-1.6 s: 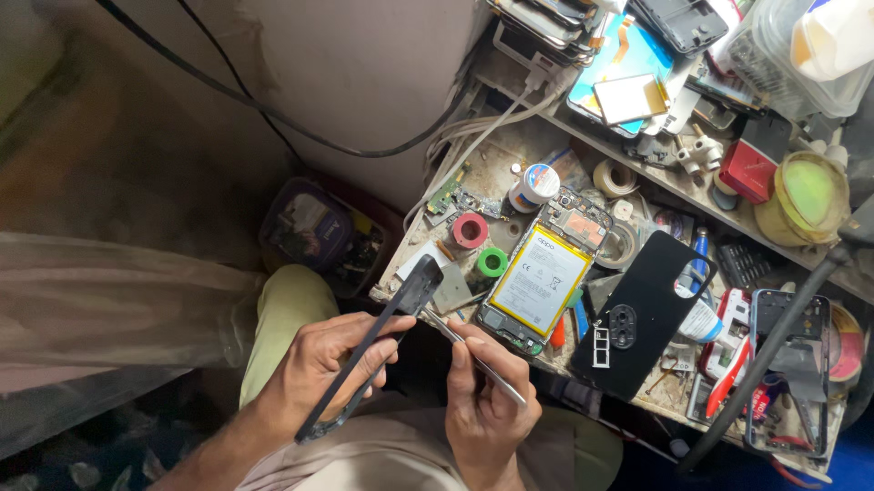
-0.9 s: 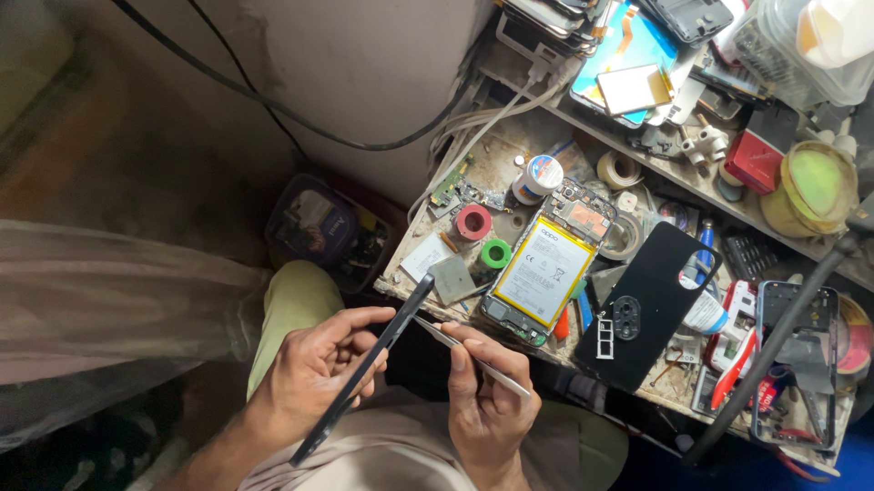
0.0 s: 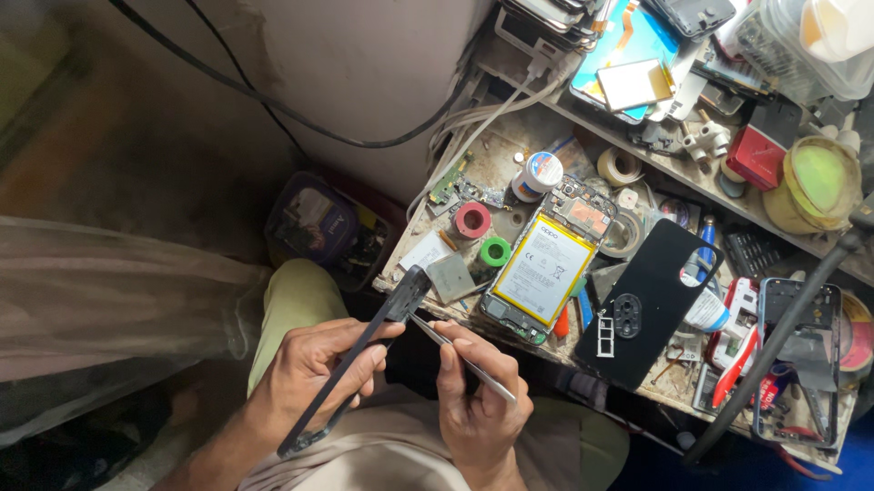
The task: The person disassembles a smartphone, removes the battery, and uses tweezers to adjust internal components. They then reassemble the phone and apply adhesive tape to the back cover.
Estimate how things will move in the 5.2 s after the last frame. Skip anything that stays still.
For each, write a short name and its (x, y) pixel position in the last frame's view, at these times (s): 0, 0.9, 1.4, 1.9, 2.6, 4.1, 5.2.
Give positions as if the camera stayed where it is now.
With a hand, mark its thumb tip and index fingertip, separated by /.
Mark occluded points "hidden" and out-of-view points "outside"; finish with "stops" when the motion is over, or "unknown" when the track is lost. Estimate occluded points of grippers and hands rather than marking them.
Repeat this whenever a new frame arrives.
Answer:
metal tweezers: (464, 359) (471, 353) (475, 349) (479, 348) (472, 366) (440, 393) (456, 368)
left hand: (379, 357)/(400, 327) (381, 356)/(400, 326) (380, 356)/(401, 326) (381, 358)/(402, 326) (382, 352)/(366, 318) stops
right hand: (444, 348)/(464, 340) (455, 346)/(469, 332) (462, 344)/(471, 331) (465, 345)/(479, 331) (458, 367)/(472, 354) (418, 380)/(438, 377) (437, 362)/(453, 352)

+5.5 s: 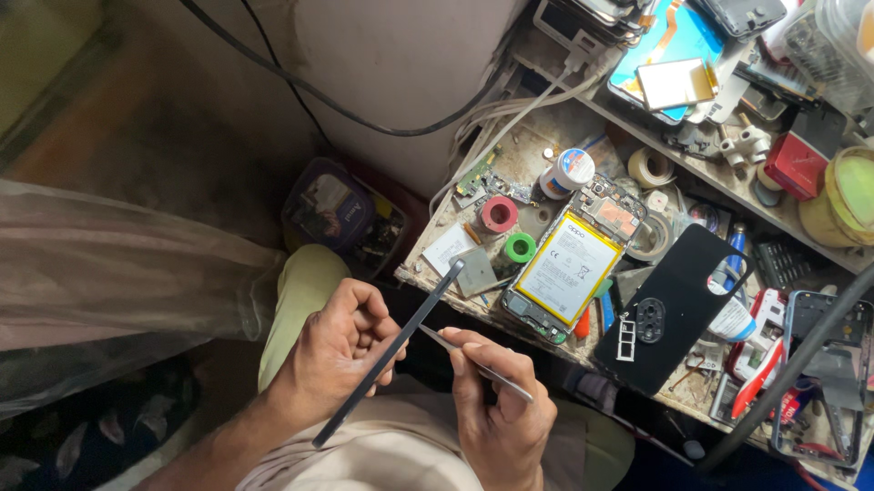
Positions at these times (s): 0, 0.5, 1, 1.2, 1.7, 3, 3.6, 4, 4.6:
dark phone mid-frame: (389, 353) (388, 353) (389, 354) (391, 353) (386, 355) (353, 355) (361, 340) (364, 346) (362, 350)
metal tweezers: (477, 363) (482, 358) (479, 361) (480, 357) (474, 351) (682, 405) (872, 417) (711, 392) (687, 388)
left hand: (402, 338)/(382, 314) (397, 337)/(383, 309) (400, 339)/(387, 306) (401, 341)/(386, 306) (398, 340)/(385, 307) (384, 347)/(379, 300) (394, 339)/(404, 287) (406, 333)/(416, 270) (406, 335)/(414, 298)
right hand: (457, 357)/(473, 346) (464, 358)/(480, 343) (458, 356)/(475, 344) (458, 351)/(477, 340) (451, 340)/(469, 331) (675, 396)/(691, 372) outside (692, 382)/(708, 370) (691, 398)/(690, 370)

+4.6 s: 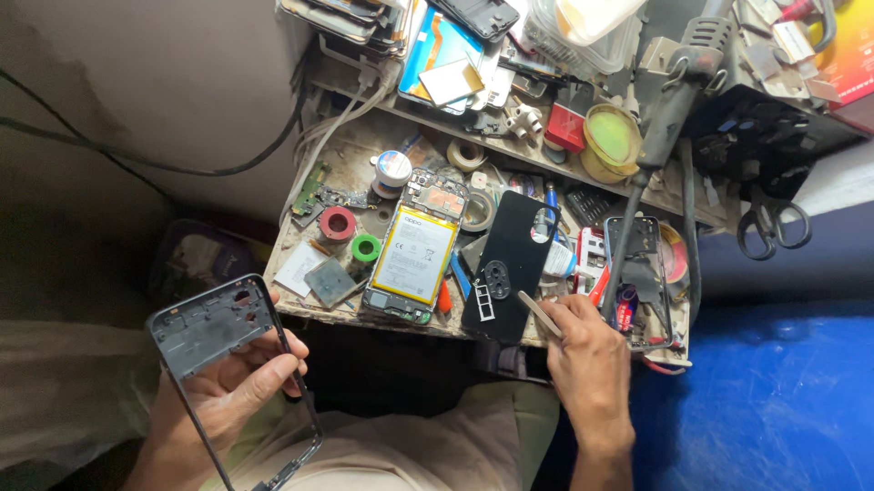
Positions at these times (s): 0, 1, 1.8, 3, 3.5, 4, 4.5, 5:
dark phone mid-frame: (235, 386) (261, 337) (320, 240) (321, 248) stops
metal tweezers: (545, 319) (557, 307) hidden (489, 288) (568, 282) (565, 284) (555, 311) (555, 311)
tiny button flex cable: hidden hidden hidden (429, 306) (392, 261) (386, 269) (367, 275) (346, 288)
left hand: (287, 359)/(286, 322) (274, 320)/(270, 288) (296, 224)/(291, 186) (422, 286)/(439, 274) (378, 272)/(382, 266) (369, 282)/(367, 263) (353, 285)/(350, 270) (327, 297)/(328, 283)
right hand: (550, 326)/(543, 304) (553, 315)/(567, 311) (602, 285)/(592, 287) (450, 285)/(439, 286) (565, 302)/(584, 269) (551, 302)/(562, 287) (475, 289)/(498, 266) (423, 260)/(479, 220)

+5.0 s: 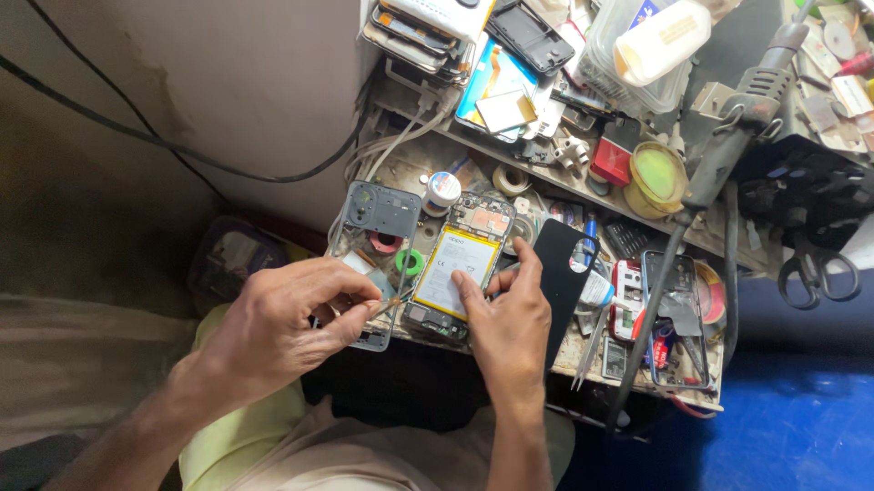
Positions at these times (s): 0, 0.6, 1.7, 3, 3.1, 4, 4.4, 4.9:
opened phone body with yellow-edged battery: (459, 267) (496, 303) (466, 376) (441, 433) (442, 433) (433, 429) stops
tiny button flex cable: (391, 303) hidden (458, 370) (437, 388) (439, 388) hidden hidden hidden
left hand: (372, 310)/(373, 296) (423, 345)/(430, 339) (451, 398)/(456, 379) (428, 404)/(429, 400) (430, 404)/(430, 397) (426, 412)/(422, 359) (425, 414)/(420, 360) (428, 421)/(422, 359)
right hand: (460, 280)/(518, 245) (521, 310)/(510, 289) (464, 393)/(467, 385) (462, 396)/(476, 356) (458, 397)/(475, 360) (449, 403)/(467, 361) (447, 401)/(467, 371) (446, 400)/(461, 387)

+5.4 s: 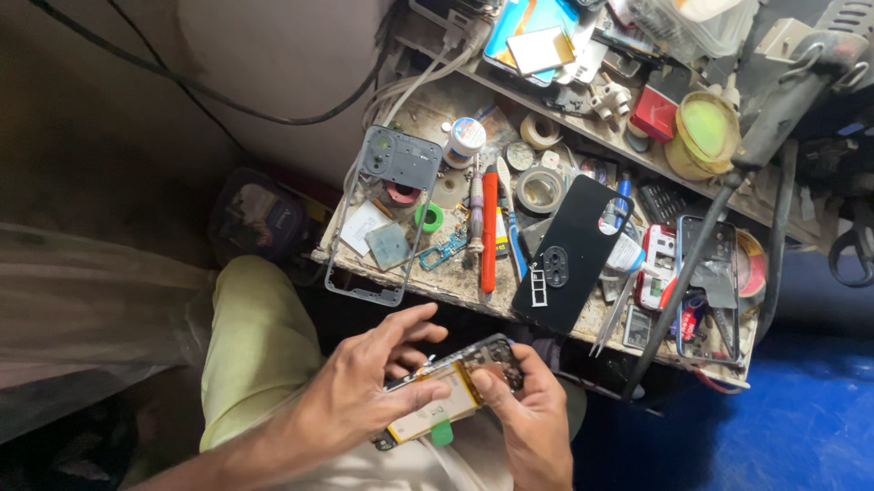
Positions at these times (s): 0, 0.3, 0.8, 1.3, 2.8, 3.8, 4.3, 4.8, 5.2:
dark phone mid-frame: (384, 215) (384, 215) (384, 215) (384, 215) (412, 287) (393, 369) (398, 376) (390, 385) (391, 389)
opened phone body with yellow-edged battery: (445, 394) (451, 390) (444, 386) (331, 386) (389, 302) (391, 380) (395, 389) (390, 398) (391, 400)
left hand: (441, 388)/(426, 304) (434, 377)/(437, 359) (430, 394)/(433, 362) (301, 370)/(325, 357) (365, 335)/(395, 260) (367, 343)/(423, 328) (387, 360)/(429, 338) (380, 365)/(423, 346) (382, 367)/(425, 351)
right hand: (481, 376)/(487, 355) (495, 381)/(502, 365) (489, 379)/(497, 363) (426, 282)/(449, 260) (431, 344)/(457, 313) (431, 342)/(464, 292) (435, 353)/(465, 305) (424, 358)/(457, 309) (422, 365)/(452, 314)

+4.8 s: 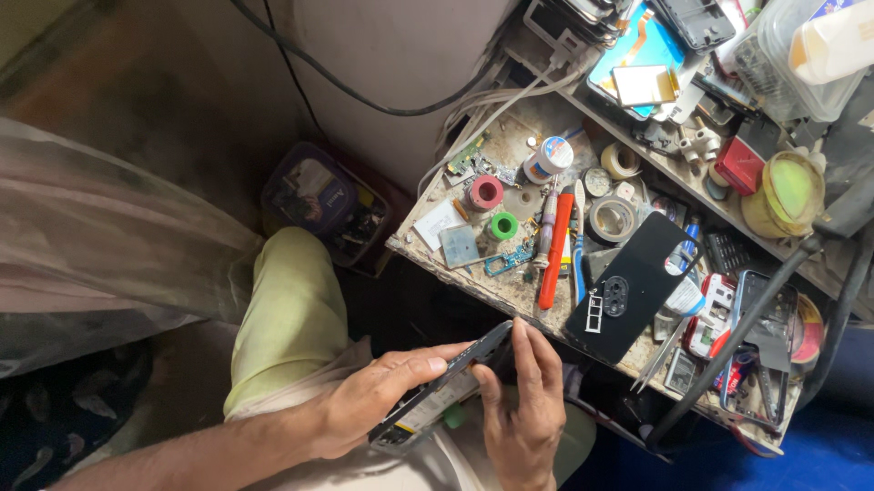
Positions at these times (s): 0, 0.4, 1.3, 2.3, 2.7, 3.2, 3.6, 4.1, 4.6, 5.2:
dark phone mid-frame: (445, 386) (444, 390) (453, 392) (456, 418) (452, 421) (450, 403) (452, 403) (455, 404) (457, 405) (431, 435)
opened phone body with yellow-edged battery: (438, 398) (437, 401) (450, 399) (455, 424) (451, 425) (447, 408) (450, 408) (452, 411) (454, 411) (424, 439)
left hand: (436, 364)/(474, 354) (436, 367)/(474, 360) (452, 407)/(476, 360) (438, 431)/(470, 403) (443, 428)/(468, 410) (432, 430)/(473, 373) (443, 427)/(462, 383) (431, 430)/(458, 393) (458, 420)/(474, 382) (440, 417)/(439, 431)
right hand: (477, 366)/(520, 325) (471, 372)/(513, 329) (472, 392)/(512, 350) (485, 430)/(501, 389) (461, 428)/(472, 401) (469, 401)/(517, 355) (470, 402)/(521, 364) (470, 403)/(522, 375) (471, 407)/(513, 379) (469, 420)/(508, 379)

